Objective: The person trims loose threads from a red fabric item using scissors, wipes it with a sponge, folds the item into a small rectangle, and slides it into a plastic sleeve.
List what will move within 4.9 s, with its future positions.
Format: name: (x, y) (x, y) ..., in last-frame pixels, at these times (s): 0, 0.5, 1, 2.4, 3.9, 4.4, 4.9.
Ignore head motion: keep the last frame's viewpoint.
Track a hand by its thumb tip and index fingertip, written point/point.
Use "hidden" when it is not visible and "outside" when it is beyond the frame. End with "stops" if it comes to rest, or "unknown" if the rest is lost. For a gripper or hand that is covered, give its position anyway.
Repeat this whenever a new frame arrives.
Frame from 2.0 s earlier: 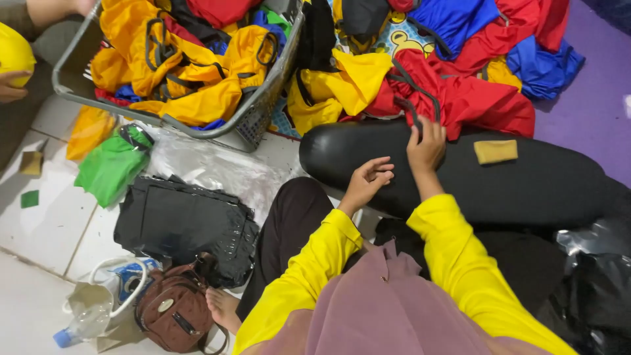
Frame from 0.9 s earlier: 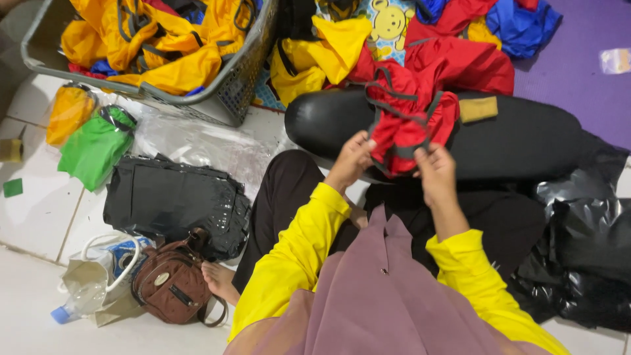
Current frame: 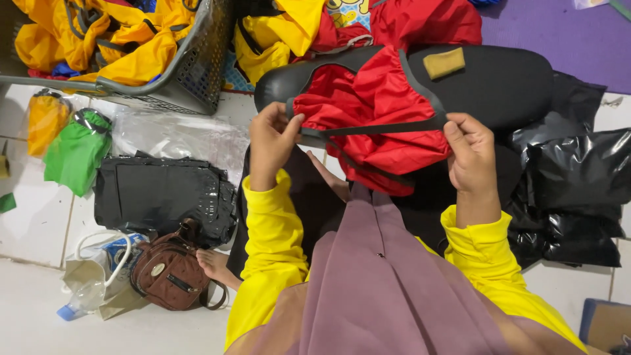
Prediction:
red fabric cover with gray elastic trim: (375, 118) (384, 171) (374, 162) (383, 183) (390, 188) (393, 188) (401, 189)
black-handled scissors: hidden hidden (473, 223) (448, 212) (452, 215) (453, 218) (474, 214)
left hand: (302, 117)/(296, 116) (398, 169)/(406, 153) (373, 143)/(378, 126) (399, 200)/(397, 181) (409, 211)/(441, 156) (408, 204)/(435, 148) (407, 206)/(429, 144)
right hand: (450, 123)/(443, 120) (430, 143)/(428, 143) (469, 229)/(475, 220) (451, 226)/(461, 208) (464, 228)/(464, 216) (461, 227)/(467, 220) (457, 216)/(489, 213)

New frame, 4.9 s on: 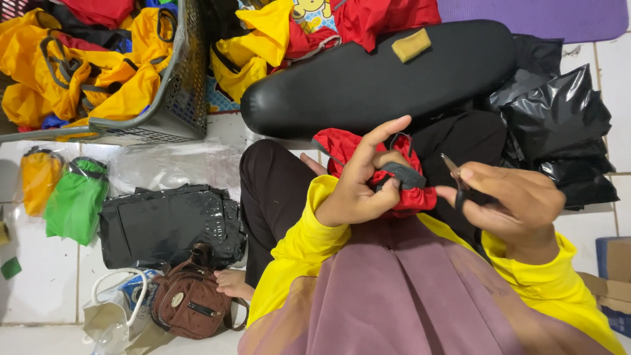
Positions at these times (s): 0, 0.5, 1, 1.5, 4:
red fabric cover with gray elastic trim: (385, 170) (387, 170) (385, 172) (421, 169) (432, 164)
black-handled scissors: (458, 181) (439, 191) (460, 186) (538, 152) (605, 146)
left hand: (394, 185)/(401, 122) (396, 186)/(407, 126) (392, 185)/(403, 125) (396, 171)/(398, 141) (360, 132)/(355, 126)
right hand: (444, 188)/(471, 177) (447, 199)/(449, 185) (434, 208)/(472, 152) (491, 164)/(543, 118) (571, 130)/(595, 110)

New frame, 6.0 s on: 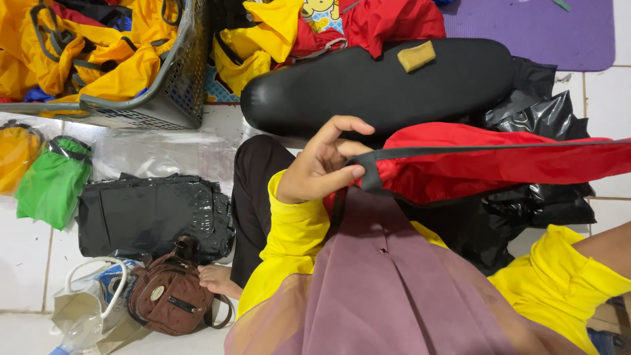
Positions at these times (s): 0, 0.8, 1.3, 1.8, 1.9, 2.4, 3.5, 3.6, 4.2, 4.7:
red fabric cover with gray elastic trim: (473, 164) (481, 172) (480, 166) (463, 164) (451, 166) (436, 163) stops
black-handled scissors: hidden hidden hidden (584, 168) (523, 193) (441, 187) (454, 186) (454, 186) (449, 188) (448, 189)
left hand: (362, 170)/(370, 126) (381, 172)/(395, 139) (393, 173)/(404, 134) (403, 169)/(402, 131) (402, 175)/(404, 133) (398, 185)/(410, 140) (402, 187)/(408, 133) (403, 190)/(409, 133) (400, 194)/(411, 136) (400, 197)/(412, 134)

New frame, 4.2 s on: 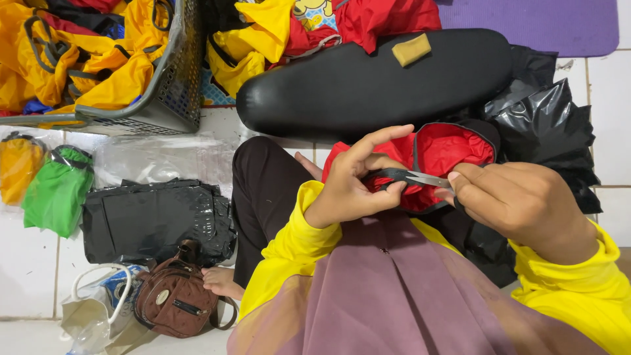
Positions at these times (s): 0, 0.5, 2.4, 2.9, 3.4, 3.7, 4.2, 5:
red fabric cover with gray elastic trim: (429, 163) (431, 163) (453, 177) (443, 148) (415, 148) (392, 145) (409, 146) (361, 169)
black-handled scissors: (446, 183) (445, 185) hidden (600, 131) (398, 205) (421, 168) (594, 177) (480, 169)
left hand: (396, 192)/(405, 132) (397, 194)/(405, 130) (339, 152)/(349, 131) (366, 175)/(369, 97) (357, 143)/(364, 105) (374, 183)/(408, 157) (314, 129)/(316, 137) (390, 156)/(399, 144)

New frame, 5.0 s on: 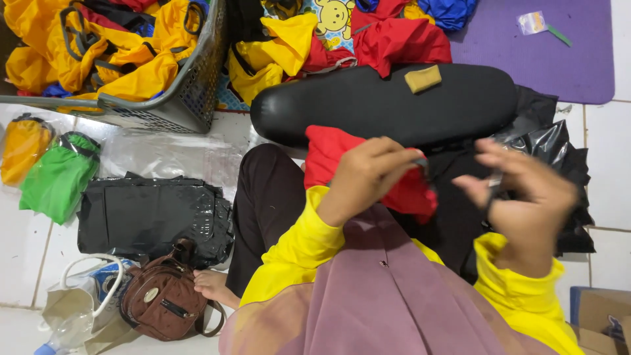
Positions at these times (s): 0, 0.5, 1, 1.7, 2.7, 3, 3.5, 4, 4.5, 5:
red fabric cover with gray elastic trim: (380, 176) (408, 186) (431, 189) (423, 185) (409, 175) stops
black-handled scissors: (494, 185) (492, 190) (541, 179) (504, 171) (464, 186) (462, 186) (458, 186) (463, 191) (458, 186) (457, 185)
left hand: (409, 166)/(419, 155) (401, 172)/(415, 159) (406, 186)/(407, 176) (394, 173)/(406, 173) (397, 180)/(405, 176) (396, 179)/(405, 177) (396, 177)/(405, 176) (395, 177)/(403, 175) (395, 174)/(405, 172) (402, 182)/(410, 176)
right hand: (458, 185)/(483, 159) (465, 189)/(480, 172) (500, 177)/(526, 170) (484, 170)/(496, 154) (467, 187)/(480, 174) (468, 188)/(477, 176) (472, 181)/(475, 174) (475, 193)/(476, 178) (481, 172)/(476, 169) (464, 175)/(474, 171)

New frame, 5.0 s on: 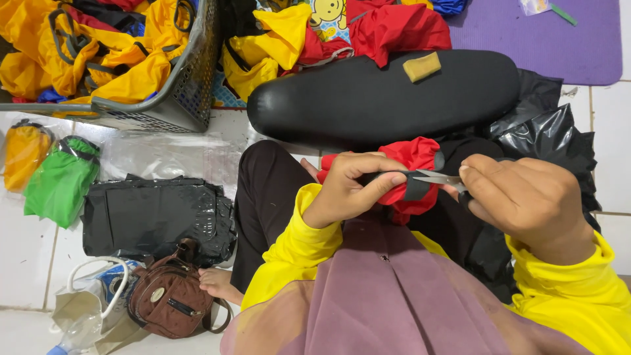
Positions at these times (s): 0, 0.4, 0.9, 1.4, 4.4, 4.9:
red fabric cover with gray elastic trim: (406, 176) (405, 177) (403, 179) (404, 178) (409, 120) (415, 101)
left hand: (398, 179)/(406, 174) (397, 180)/(404, 174) (399, 180)/(406, 175) (398, 180)/(406, 174) (212, 100)/(219, 84) (243, 142)/(244, 130)
right hand: (461, 171)/(470, 166) (474, 166)/(468, 165) (455, 177)/(464, 169) (467, 170)/(461, 166) unknown

